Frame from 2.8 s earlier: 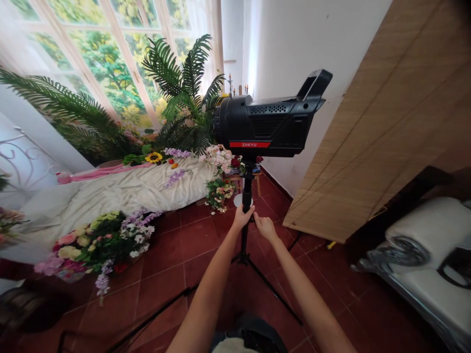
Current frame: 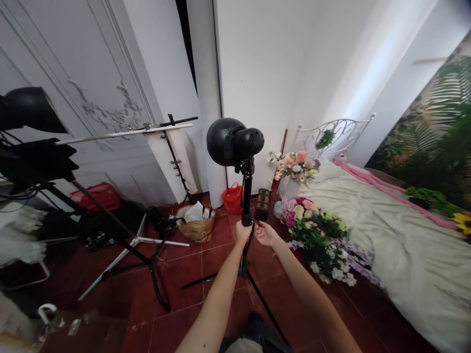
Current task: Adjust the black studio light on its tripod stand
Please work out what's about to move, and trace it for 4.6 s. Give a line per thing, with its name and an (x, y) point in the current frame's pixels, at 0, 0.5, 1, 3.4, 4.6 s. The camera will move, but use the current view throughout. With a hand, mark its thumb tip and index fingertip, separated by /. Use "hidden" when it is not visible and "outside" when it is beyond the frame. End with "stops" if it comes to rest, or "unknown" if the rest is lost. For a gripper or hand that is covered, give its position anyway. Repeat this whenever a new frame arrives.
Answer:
black round-headed studio lamp on tripod stand: (233, 143) (233, 143) (233, 144) (234, 144) (227, 53)
right hand: (259, 223)/(256, 225) (255, 223)/(258, 230) (252, 222)/(257, 227) (240, 217)/(242, 216) (246, 196)/(248, 190)

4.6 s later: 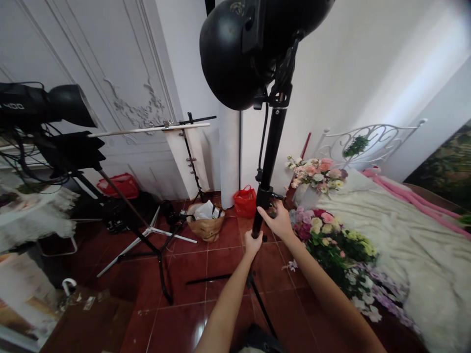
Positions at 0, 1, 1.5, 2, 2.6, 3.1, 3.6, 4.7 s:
black round-headed studio lamp on tripod stand: (254, 44) (252, 43) (255, 43) (252, 43) (250, 43) (250, 44) (250, 44) (243, 46)
right hand: (260, 209)/(263, 201) (268, 233)/(268, 237) (265, 234)/(263, 238) (265, 235)/(267, 243) (265, 233)/(265, 238) (269, 242)/(266, 236) (266, 237)/(267, 242) outside

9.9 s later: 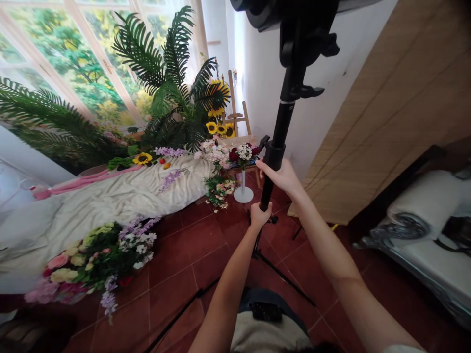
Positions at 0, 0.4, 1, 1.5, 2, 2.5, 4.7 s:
black ZHEYU studio light with red label on tripod stand: (294, 15) outside outside outside outside outside hidden
right hand: (259, 164)/(259, 165) (277, 214)/(279, 203) (279, 217)/(277, 215) (280, 222)/(278, 225) (279, 221)/(286, 229) (277, 221)/(275, 224) outside

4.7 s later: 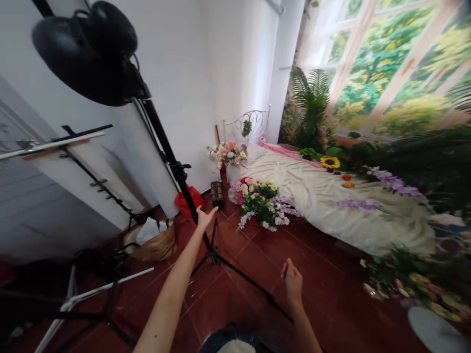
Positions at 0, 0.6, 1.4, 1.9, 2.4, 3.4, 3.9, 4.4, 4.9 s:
black round-headed studio lamp on tripod stand: (88, 57) (88, 57) (98, 57) (100, 56) (100, 58) (100, 64) (101, 63) stops
right hand: (289, 260)/(285, 272) (217, 212)/(219, 223) (198, 210)/(198, 211) (200, 210)/(200, 206) (199, 211)/(198, 206) (200, 211)/(200, 212) unknown

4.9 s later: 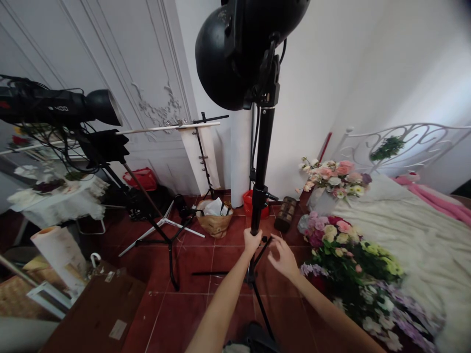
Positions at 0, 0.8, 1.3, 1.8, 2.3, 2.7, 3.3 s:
black round-headed studio lamp on tripod stand: (245, 45) (227, 18) (253, 43) (250, 148) stops
left hand: (262, 230)/(259, 236) (263, 237)/(260, 235) (261, 237)/(259, 236) stops

